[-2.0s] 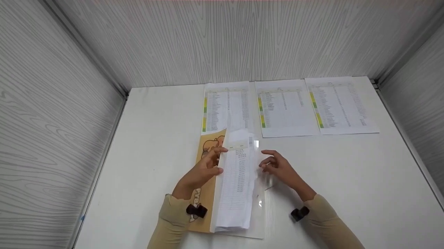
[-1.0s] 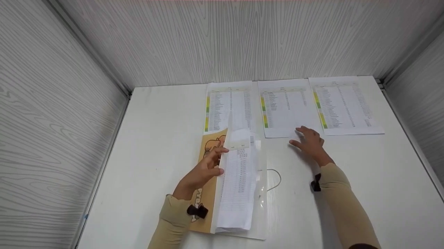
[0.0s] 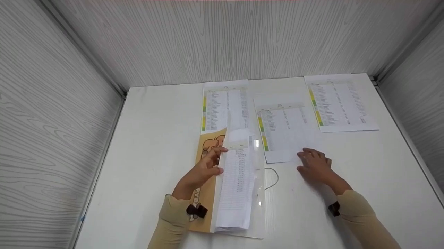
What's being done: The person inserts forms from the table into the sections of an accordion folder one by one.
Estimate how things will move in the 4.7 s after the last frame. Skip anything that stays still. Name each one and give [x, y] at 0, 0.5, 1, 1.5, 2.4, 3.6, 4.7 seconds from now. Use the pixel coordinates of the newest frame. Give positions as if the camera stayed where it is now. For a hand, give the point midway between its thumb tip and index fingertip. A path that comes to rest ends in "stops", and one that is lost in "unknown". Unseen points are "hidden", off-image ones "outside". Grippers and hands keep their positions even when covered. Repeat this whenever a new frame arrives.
printed form with short list: [288, 129] [292, 141] [291, 141] [291, 142] [292, 143] [297, 147] [303, 130]
right hand: [296, 157] [305, 160] [308, 138] [305, 141] [309, 139] [312, 140] [323, 130]

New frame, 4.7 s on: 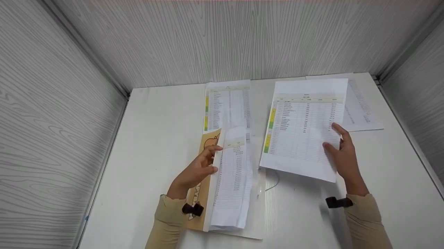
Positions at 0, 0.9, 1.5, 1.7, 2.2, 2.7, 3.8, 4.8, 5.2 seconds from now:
printed form with short list: [305, 129] [281, 144] [277, 159] [278, 165] [275, 181] [265, 180] [261, 180] [259, 179] [256, 180]
right hand: [325, 129] [299, 143] [295, 157] [297, 161] [289, 177] [275, 175] [267, 168] [261, 168] [256, 169]

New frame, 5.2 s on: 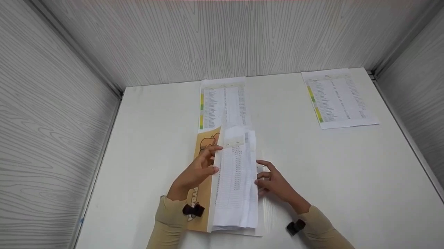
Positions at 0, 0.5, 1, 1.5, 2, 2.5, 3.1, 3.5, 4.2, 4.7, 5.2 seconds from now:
printed form with long list: [339, 98] [339, 98] [339, 98] [339, 98] [339, 97] [334, 109] [332, 111] [322, 129] [314, 138] stops
right hand: [253, 167] [266, 160] [304, 135] [319, 127] [320, 127] [320, 140] [326, 137] [318, 156] [330, 139] stops

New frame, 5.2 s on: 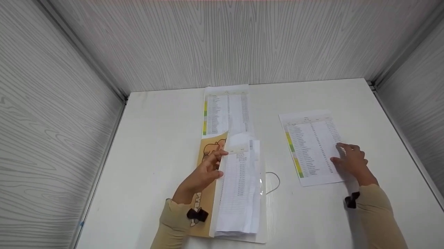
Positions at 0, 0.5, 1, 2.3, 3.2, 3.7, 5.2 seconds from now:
printed form with long list: [315, 147] [318, 146] [315, 153] [303, 140] [305, 139] [300, 139] [290, 146]
right hand: [331, 148] [334, 148] [335, 147] [323, 141] [323, 143] [316, 144] [308, 147]

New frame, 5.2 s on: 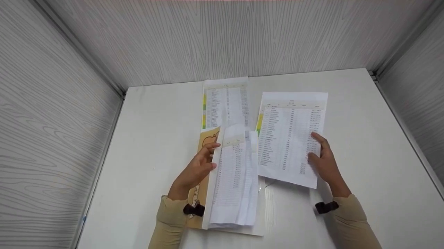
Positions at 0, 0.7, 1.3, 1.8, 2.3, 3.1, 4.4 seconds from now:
printed form with long list: [289, 138] [278, 162] [276, 168] [282, 177] [277, 185] [270, 178] [260, 181]
right hand: [307, 139] [295, 163] [297, 150] [300, 155] [291, 162] [283, 155] [264, 167]

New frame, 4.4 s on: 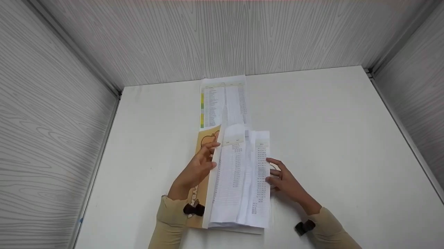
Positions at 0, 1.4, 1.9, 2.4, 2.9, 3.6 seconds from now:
right hand: [263, 165] [255, 161] [263, 147] [257, 129] [248, 121] [245, 117]

